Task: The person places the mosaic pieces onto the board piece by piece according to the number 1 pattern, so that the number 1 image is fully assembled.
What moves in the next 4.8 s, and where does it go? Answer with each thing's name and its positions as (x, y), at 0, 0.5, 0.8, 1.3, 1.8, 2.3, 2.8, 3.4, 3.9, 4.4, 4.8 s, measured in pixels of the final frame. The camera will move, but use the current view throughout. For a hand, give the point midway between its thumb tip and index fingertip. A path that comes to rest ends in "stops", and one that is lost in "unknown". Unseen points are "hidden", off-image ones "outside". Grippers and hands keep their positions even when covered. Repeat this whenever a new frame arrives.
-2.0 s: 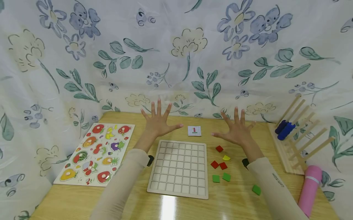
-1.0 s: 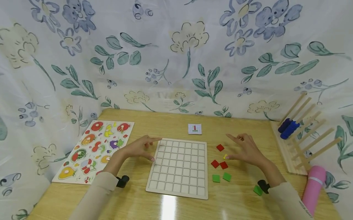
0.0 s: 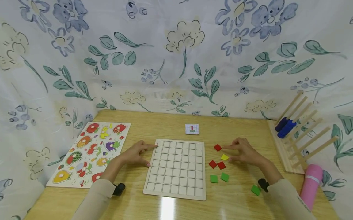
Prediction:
yellow square mosaic tile: (224, 157) (224, 157) (224, 157) (224, 157) (227, 156) (227, 157) (227, 158) (214, 153) (196, 152) (187, 152) (183, 149)
right hand: (223, 155) (222, 156) (222, 156) (222, 157) (224, 160) (223, 158) (224, 159) (212, 156) (194, 155) (185, 155) (180, 151)

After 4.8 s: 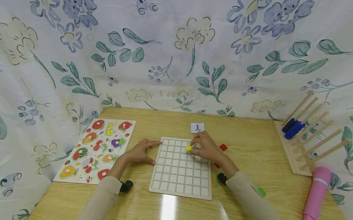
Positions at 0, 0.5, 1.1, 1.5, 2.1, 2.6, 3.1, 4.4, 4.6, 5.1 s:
yellow square mosaic tile: (189, 148) (181, 146) (177, 148) stops
right hand: (186, 150) (179, 148) (175, 149) (175, 150) (175, 149) (187, 145) (204, 143) (220, 148) stops

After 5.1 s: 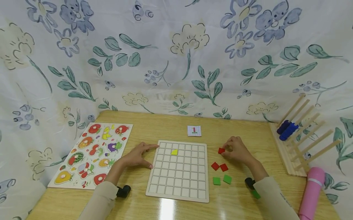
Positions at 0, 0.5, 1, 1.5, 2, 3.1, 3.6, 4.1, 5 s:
red square mosaic tile: (221, 151) (216, 149) (209, 148) (200, 148) (193, 149) (181, 152) stops
right hand: (219, 152) (214, 151) (207, 150) (197, 150) (189, 151) (179, 153) (178, 153) (184, 151) (199, 155)

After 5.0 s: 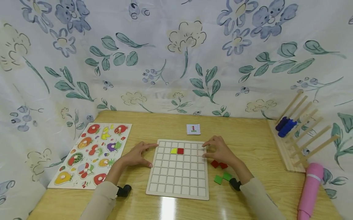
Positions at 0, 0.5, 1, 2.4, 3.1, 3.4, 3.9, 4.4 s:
red square mosaic tile: (223, 166) (223, 166) (223, 166) (223, 164) (211, 161) (206, 159) (197, 159) (189, 157)
right hand: (199, 153) (208, 155) (215, 159) (221, 166) (208, 163) (203, 162) (194, 161) (186, 160)

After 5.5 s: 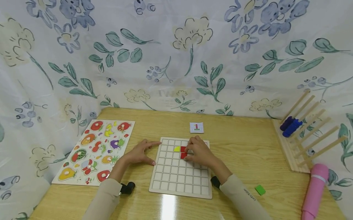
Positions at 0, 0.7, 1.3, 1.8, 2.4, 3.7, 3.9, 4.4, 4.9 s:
red square mosaic tile: (219, 163) (219, 163) (219, 163) (219, 163) (219, 163) (217, 164) (215, 164) (206, 163) (196, 163)
right hand: (181, 157) (180, 156) (195, 158) (206, 160) (214, 163) (214, 166) (212, 166) (203, 165) (194, 166)

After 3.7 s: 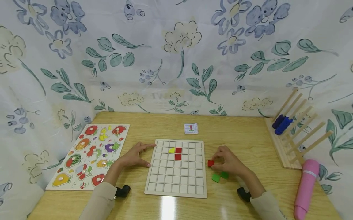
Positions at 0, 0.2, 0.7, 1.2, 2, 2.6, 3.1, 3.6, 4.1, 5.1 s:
red square mosaic tile: (211, 163) (209, 163) (199, 162) (190, 163) (180, 162) stops
right hand: (208, 165) (206, 166) (197, 165) (188, 166) (177, 165) (175, 165) (174, 165) (182, 160) (198, 160) (224, 170)

